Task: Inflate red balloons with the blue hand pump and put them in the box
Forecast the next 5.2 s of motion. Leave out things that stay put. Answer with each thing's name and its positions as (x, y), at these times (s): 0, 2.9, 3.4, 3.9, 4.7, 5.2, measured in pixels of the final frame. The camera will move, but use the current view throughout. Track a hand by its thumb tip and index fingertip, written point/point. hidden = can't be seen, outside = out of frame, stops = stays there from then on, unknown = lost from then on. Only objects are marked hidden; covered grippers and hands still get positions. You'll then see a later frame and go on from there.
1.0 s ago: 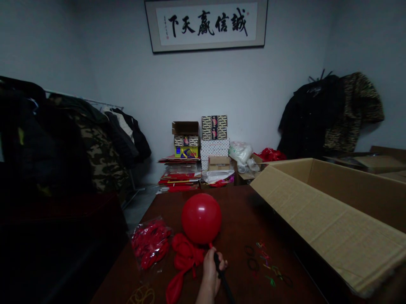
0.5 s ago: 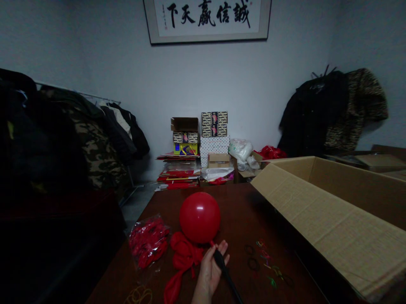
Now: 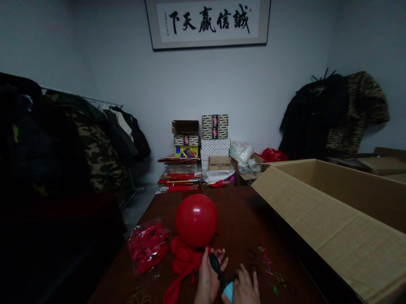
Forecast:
blue and black hand pump: (226, 287) (227, 293) (225, 291) (229, 296) outside outside

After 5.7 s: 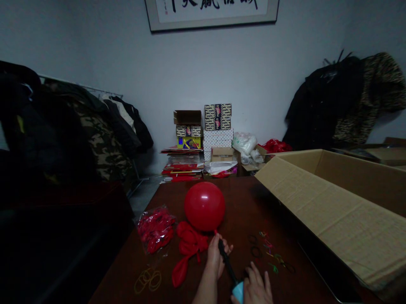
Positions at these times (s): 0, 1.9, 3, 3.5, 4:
blue and black hand pump: (236, 285) (232, 274) (235, 281) (233, 278) (233, 273)
right hand: (239, 289)/(242, 281) (230, 275)/(236, 263) unknown

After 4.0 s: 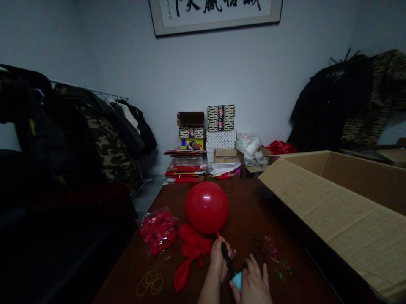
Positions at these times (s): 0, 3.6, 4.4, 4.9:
blue and black hand pump: (237, 279) (235, 275) (240, 291) (237, 283)

